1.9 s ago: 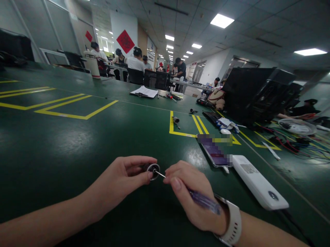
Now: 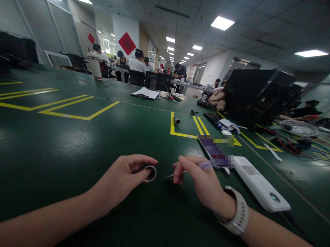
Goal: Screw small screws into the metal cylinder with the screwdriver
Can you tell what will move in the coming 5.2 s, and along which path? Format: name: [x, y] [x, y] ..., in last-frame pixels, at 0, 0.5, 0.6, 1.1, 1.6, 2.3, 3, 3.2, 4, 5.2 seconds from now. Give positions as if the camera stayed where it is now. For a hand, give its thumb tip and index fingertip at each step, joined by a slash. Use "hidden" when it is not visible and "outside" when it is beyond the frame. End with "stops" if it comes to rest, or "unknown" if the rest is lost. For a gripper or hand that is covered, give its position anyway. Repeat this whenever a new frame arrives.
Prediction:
hollow metal cylinder: [150, 174] [152, 168] [152, 168] [154, 167] [157, 174] [155, 178] [154, 179] [153, 179] [157, 177] [157, 169]
purple-handled screwdriver: [192, 169] [189, 161] [189, 162] [190, 161] [191, 189] [182, 207] [178, 216] [179, 218] [186, 197] [188, 182]
left hand: [156, 172]/[161, 164] [156, 171]/[156, 160] [155, 171]/[155, 159] [157, 171]/[157, 160] [159, 177]/[160, 166] [156, 177]/[160, 170] [153, 177]/[159, 173] [153, 175]/[159, 173] [158, 179]/[163, 167] [156, 176]/[161, 162]
right hand: [180, 159]/[176, 180] [177, 154]/[180, 170] [175, 155]/[179, 172] [184, 150]/[181, 164] [175, 180]/[171, 188] [168, 197]/[162, 202] [165, 202]/[157, 208] [166, 204]/[158, 213] [171, 187]/[169, 197] [172, 173]/[168, 184]

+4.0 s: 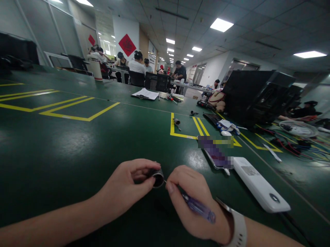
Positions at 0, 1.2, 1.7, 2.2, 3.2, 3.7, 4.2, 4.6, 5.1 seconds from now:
hollow metal cylinder: [157, 178] [157, 170] [156, 167] [156, 167] [154, 164] [154, 165] [155, 165] [155, 166] [155, 171]
purple-handled screwdriver: [186, 198] [188, 183] [190, 181] [188, 182] [193, 176] [189, 167] [188, 172] [191, 171] [185, 189]
left hand: [158, 180]/[162, 168] [156, 177]/[161, 163] [157, 174]/[160, 159] [157, 173]/[160, 158] [159, 167]/[157, 155] [158, 168]/[157, 156] [159, 168]/[158, 157] [159, 167]/[159, 158] [160, 170]/[159, 164]
right hand: [171, 188]/[168, 198] [171, 173]/[167, 184] [173, 171]/[168, 181] [172, 173]/[167, 183] [176, 168]/[176, 181] [177, 164]/[178, 173] [175, 167]/[178, 179] [181, 162]/[177, 172] [170, 179]/[167, 188]

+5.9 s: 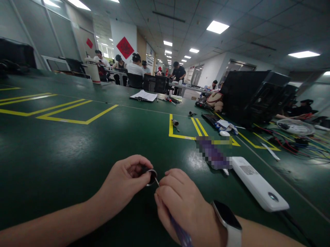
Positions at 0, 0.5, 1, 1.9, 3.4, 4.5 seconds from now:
hollow metal cylinder: [151, 177] [139, 152] [137, 133] [141, 145] stops
purple-handled screwdriver: [172, 218] [187, 180] [162, 136] [156, 153] [157, 152] [156, 148]
left hand: [154, 175]/[153, 171] [147, 155]/[149, 149] [147, 139]/[142, 136] [147, 144]/[143, 147] stops
right hand: [159, 198]/[154, 206] [167, 170]/[169, 176] [161, 133]/[157, 136] [150, 154]/[144, 154] [152, 150]/[146, 152] [158, 146]/[151, 148]

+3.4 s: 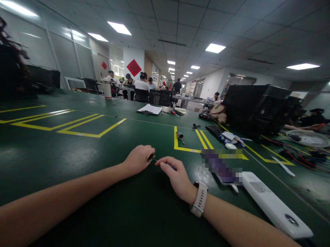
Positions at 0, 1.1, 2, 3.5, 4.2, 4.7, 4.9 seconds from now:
right hand: [161, 163]/[155, 165] [166, 159]/[160, 161] [165, 159]/[160, 160] [162, 162]/[156, 164] [162, 161]/[157, 163] [167, 158]/[163, 158] [165, 159]/[160, 159]

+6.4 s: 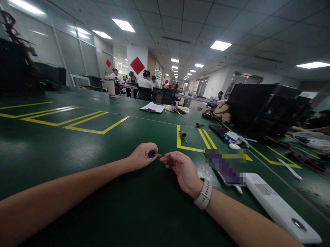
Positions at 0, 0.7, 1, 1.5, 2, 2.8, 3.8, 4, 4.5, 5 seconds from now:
purple-handled screwdriver: [168, 158] [169, 157] [166, 157] [166, 157] [166, 157] [167, 160] [133, 191] [150, 175] [164, 169] [167, 163]
right hand: [171, 156]/[167, 156] [170, 155]/[167, 155] [166, 156]/[162, 156] [168, 156]/[164, 156] [170, 156]/[166, 156] [170, 157]/[167, 160] [128, 227]/[130, 207] [146, 200]/[146, 193] [160, 172]/[153, 169] [162, 164]/[158, 164]

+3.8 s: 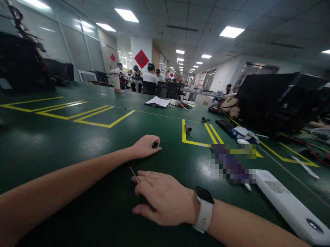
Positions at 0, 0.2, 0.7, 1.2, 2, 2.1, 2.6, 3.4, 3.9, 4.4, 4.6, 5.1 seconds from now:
purple-handled screwdriver: [139, 183] [156, 167] [170, 163] [172, 156] [172, 152] [172, 152] [173, 151] [174, 151] [172, 153] [174, 155] [175, 154] [170, 159]
right hand: [135, 216]/[136, 198] [152, 192]/[151, 185] [165, 165]/[159, 162] [167, 158]/[163, 158] [170, 153]/[167, 152] [171, 152]/[167, 151] [175, 149]/[173, 151] [174, 150]/[171, 152] [175, 151]/[173, 154] [176, 150]/[174, 154] [173, 152]/[169, 155] [166, 161]/[160, 159]

